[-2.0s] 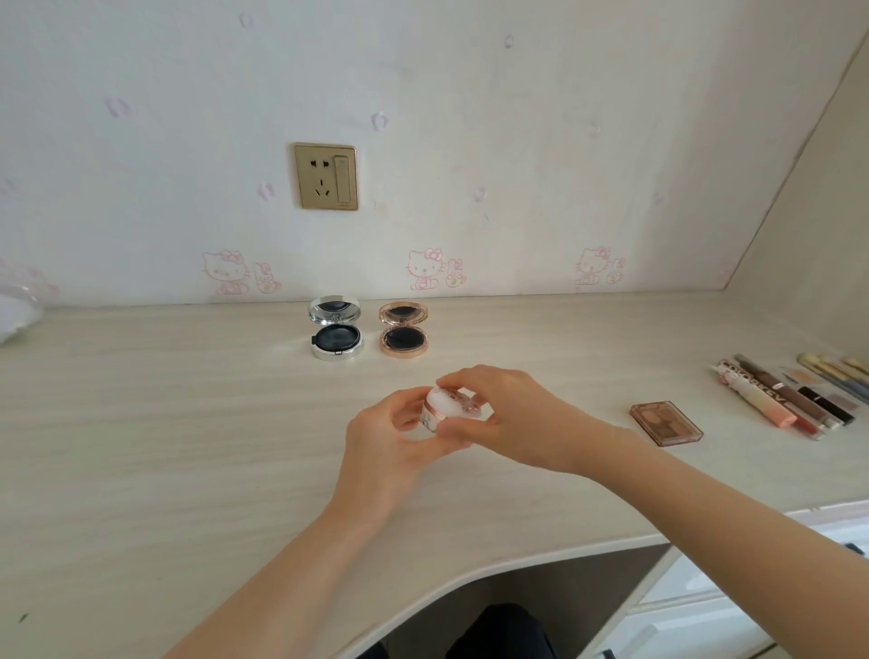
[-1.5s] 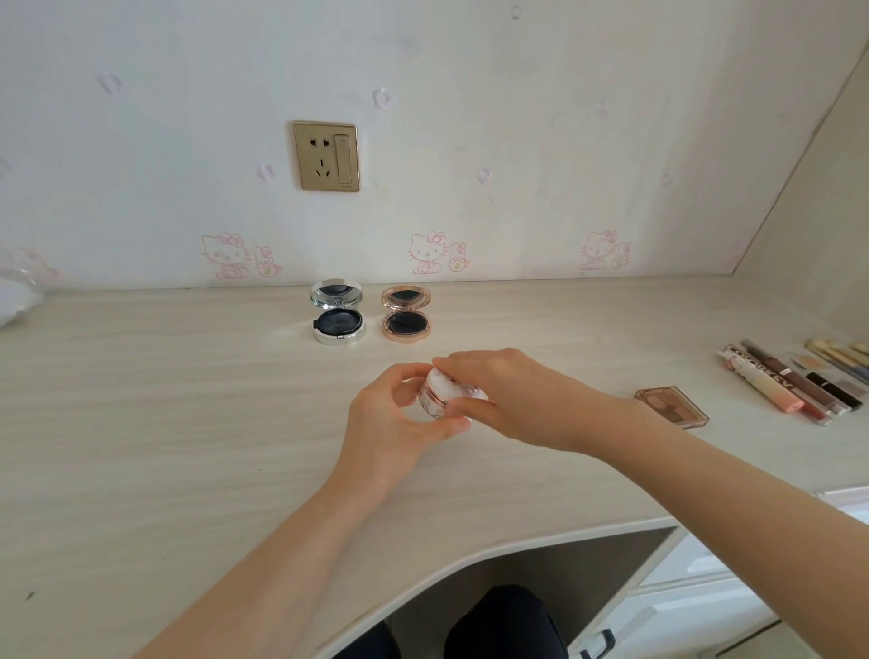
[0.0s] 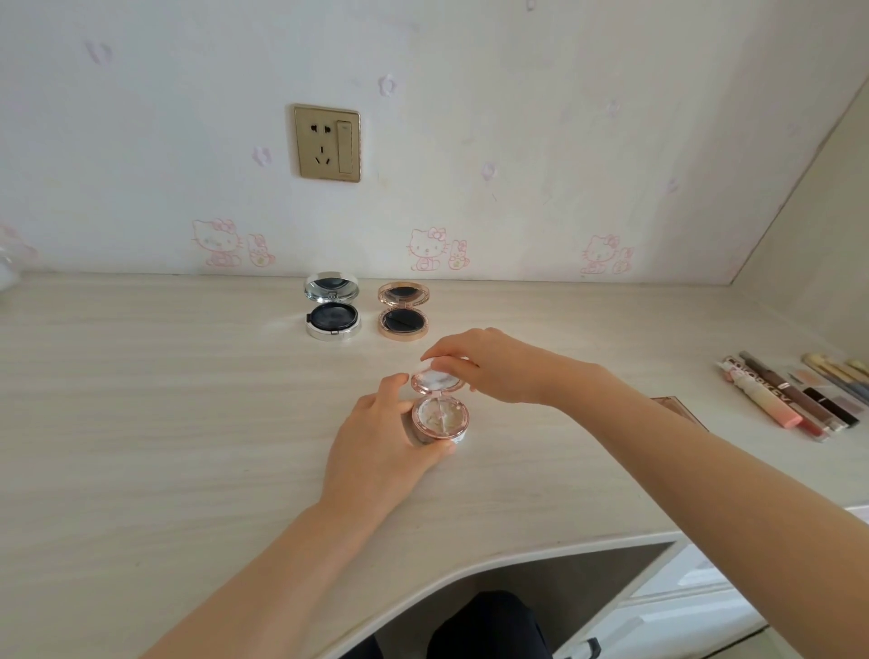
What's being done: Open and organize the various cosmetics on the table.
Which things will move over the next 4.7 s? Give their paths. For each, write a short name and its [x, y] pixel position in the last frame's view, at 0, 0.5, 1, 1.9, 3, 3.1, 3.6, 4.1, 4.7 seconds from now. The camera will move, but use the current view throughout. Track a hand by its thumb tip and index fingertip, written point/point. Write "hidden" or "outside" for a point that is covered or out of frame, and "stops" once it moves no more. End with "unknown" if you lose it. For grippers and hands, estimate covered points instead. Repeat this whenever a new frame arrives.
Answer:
small white round compact with rose-gold rim: [440, 410] [439, 412] [439, 410] [444, 389] [465, 311] stops
left hand: [455, 442]/[410, 371] [457, 442]/[410, 372] [456, 444]/[418, 382] [447, 410]/[425, 350] [454, 341]/[461, 304] [453, 342]/[461, 306] [453, 354]/[469, 324] [568, 398]/[575, 374] [665, 410]/[632, 393]
right hand: [434, 357]/[422, 362] [435, 361]/[423, 362] [472, 396]/[447, 355] [449, 409]/[468, 346] [464, 324]/[479, 287] [464, 324]/[480, 288] [500, 339]/[513, 298] [636, 390]/[643, 345] [686, 413]/[682, 428]

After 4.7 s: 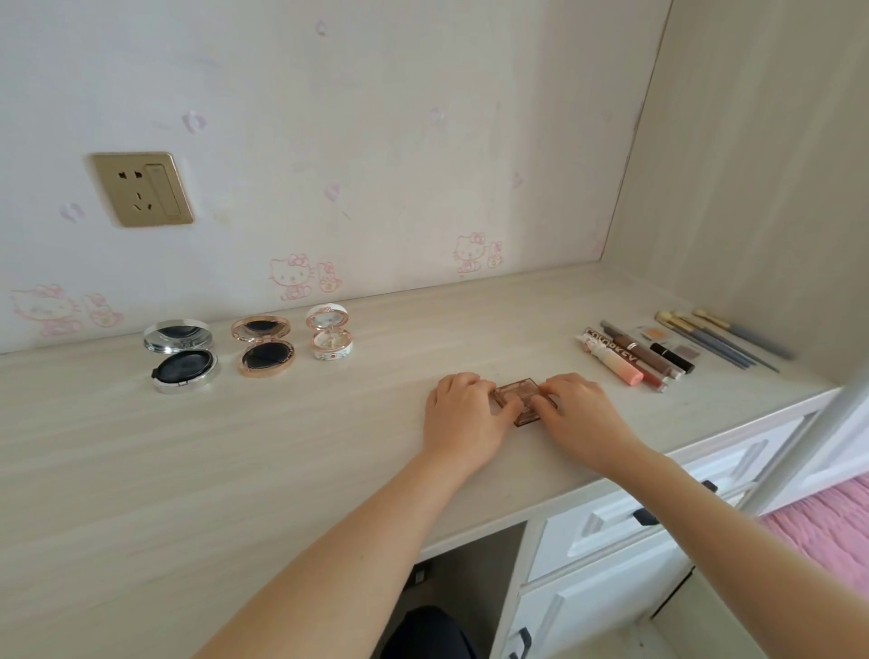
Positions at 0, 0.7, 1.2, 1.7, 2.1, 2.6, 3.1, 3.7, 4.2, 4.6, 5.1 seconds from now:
brown four-shade eyeshadow palette: [521, 401] [514, 398] [471, 399] [383, 423] [315, 441] [269, 425] [254, 432] [266, 440] [294, 456] [300, 470] [307, 467]
left hand: [517, 394]/[494, 383] [506, 408]/[495, 374] [462, 407]/[451, 379] [377, 427]/[371, 398] [308, 440]/[304, 412] [245, 424]/[283, 426] [231, 422]/[279, 421] [248, 435]/[280, 430] [282, 470]/[278, 441] [293, 475]/[293, 459] [300, 487]/[292, 457]
right hand: [538, 393]/[542, 407] [535, 396]/[534, 391] [496, 395]/[494, 362] [412, 431]/[393, 380] [318, 464]/[310, 398] [264, 453]/[271, 388] [256, 462]/[250, 401] [288, 404]/[269, 385] [296, 406]/[280, 398] [294, 432]/[276, 424] [304, 412]/[282, 412]

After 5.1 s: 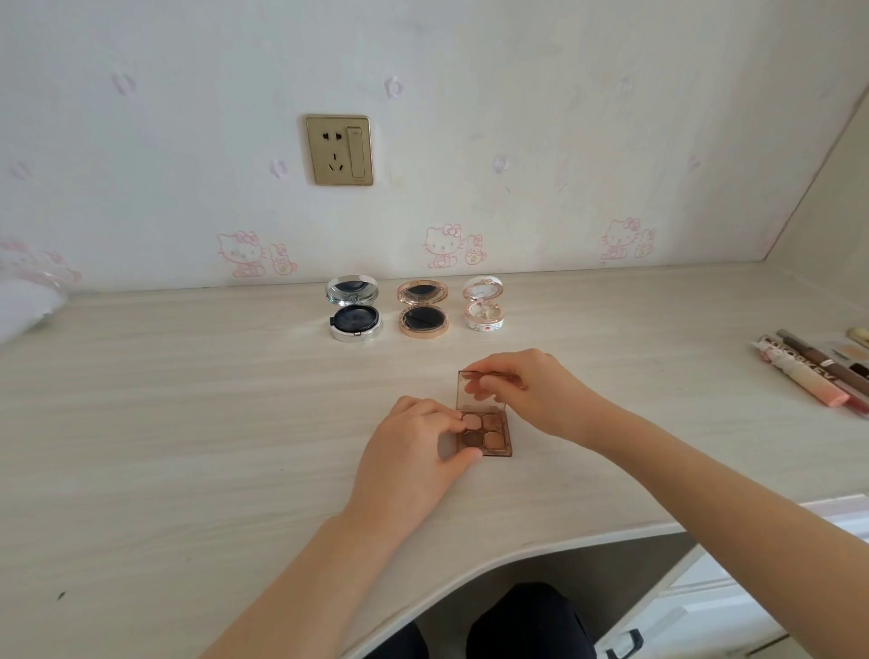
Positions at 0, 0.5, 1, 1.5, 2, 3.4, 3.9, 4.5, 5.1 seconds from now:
brown four-shade eyeshadow palette: [483, 429] [483, 430] [483, 429] [426, 402] [358, 369] [353, 363] stops
left hand: [484, 447]/[473, 417] [483, 448]/[471, 420] [479, 449]/[469, 419] [417, 417]/[417, 390] [342, 382]/[345, 360] [595, 417]/[602, 385] [775, 376]/[775, 356] [838, 335]/[811, 342] [842, 340]/[834, 335]
right hand: [485, 377]/[463, 374] [480, 384]/[462, 368] [498, 449]/[499, 402] [447, 411]/[437, 378] [377, 374]/[377, 353] [673, 425]/[659, 396] outside/[860, 378] [866, 347]/outside [852, 341]/outside

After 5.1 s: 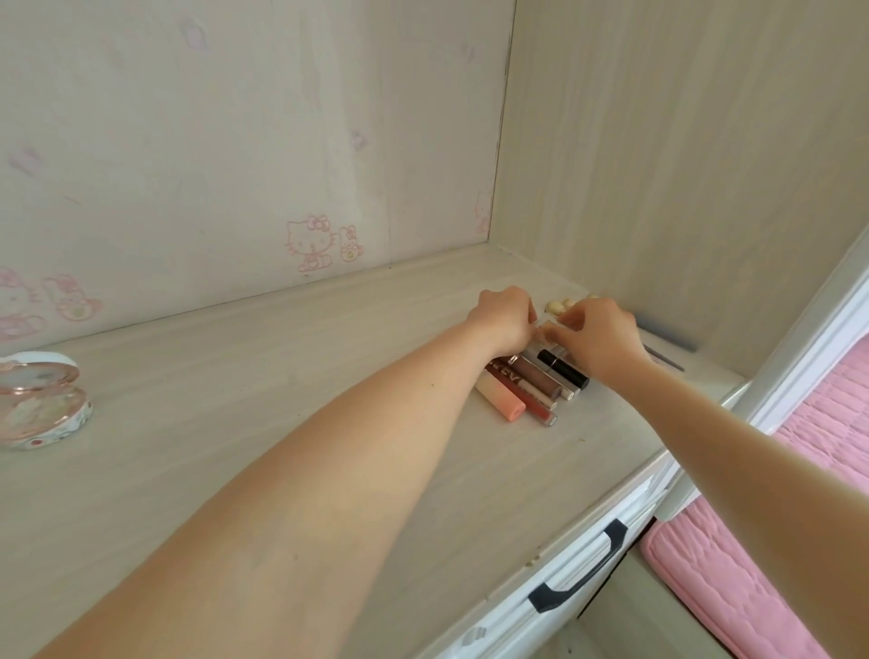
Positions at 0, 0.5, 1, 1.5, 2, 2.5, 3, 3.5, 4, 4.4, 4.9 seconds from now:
orange single eyeshadow in clear square case: [542, 330] [530, 295] [408, 338] [152, 463] outside outside outside outside outside outside outside
left hand: [534, 323]/[531, 317] [530, 284]/[533, 272] [406, 379]/[391, 298] [120, 459]/[155, 398] outside outside outside outside outside outside outside
right hand: [540, 323]/[560, 326] [537, 288]/[548, 289] [433, 339]/[431, 340] [193, 445]/[219, 461] outside outside outside outside outside outside outside

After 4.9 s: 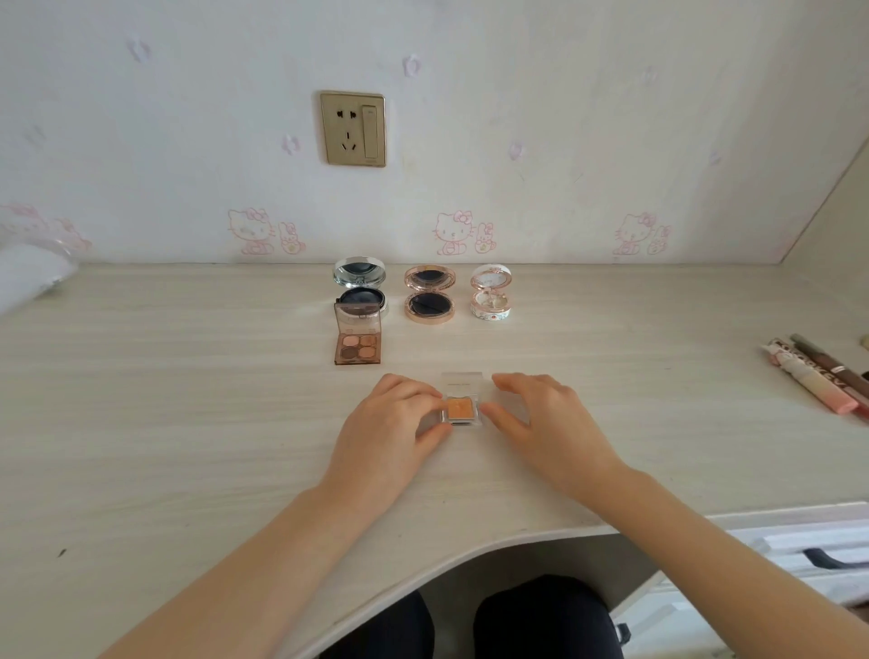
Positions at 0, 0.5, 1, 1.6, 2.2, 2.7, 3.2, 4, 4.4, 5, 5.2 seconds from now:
orange single eyeshadow in clear square case: [460, 409] [451, 391] [437, 353] stops
mauve single eyeshadow in clear square case: outside outside outside outside outside outside outside outside outside outside [852, 364]
left hand: [450, 420]/[451, 402] [441, 396]/[439, 387] [428, 352]/[426, 349] [425, 353]/[420, 344] [539, 383]/[541, 365] [743, 405]/[748, 391] outside outside outside outside [840, 361]/[840, 352]
right hand: [484, 404]/[493, 374] [466, 398]/[472, 388] [453, 355]/[456, 352] [450, 349]/[453, 339] [594, 391]/[588, 362] [831, 427]/[824, 399] outside outside outside outside outside/[864, 361]

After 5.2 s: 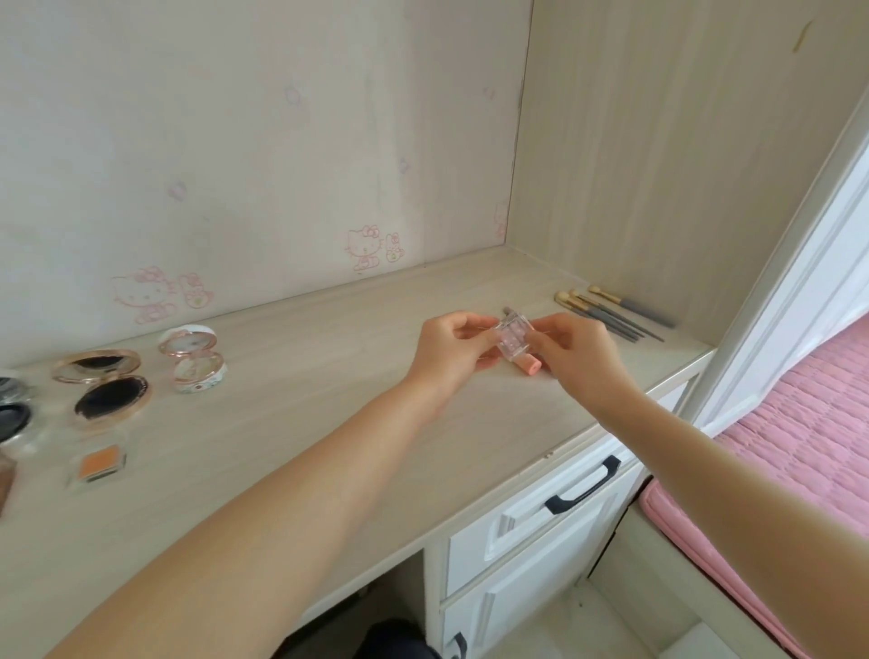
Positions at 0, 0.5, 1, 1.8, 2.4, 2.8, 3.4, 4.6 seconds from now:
mauve single eyeshadow in clear square case: [512, 336] [395, 395] [284, 437] [179, 491] [183, 498] [194, 499] [200, 501] [204, 487]
left hand: [500, 337]/[500, 329] [376, 396]/[374, 398] [251, 429]/[272, 439] [143, 491]/[189, 482] [153, 498]/[174, 474] [171, 526]/[166, 496] [172, 523]/[179, 501] [175, 508]/[184, 490]
right hand: [528, 330]/[522, 329] [383, 404]/[395, 397] [266, 462]/[285, 427] [162, 522]/[166, 454] [195, 452]/[178, 447] [189, 454]/[178, 449] [176, 459]/[177, 469] [220, 493]/[227, 472]

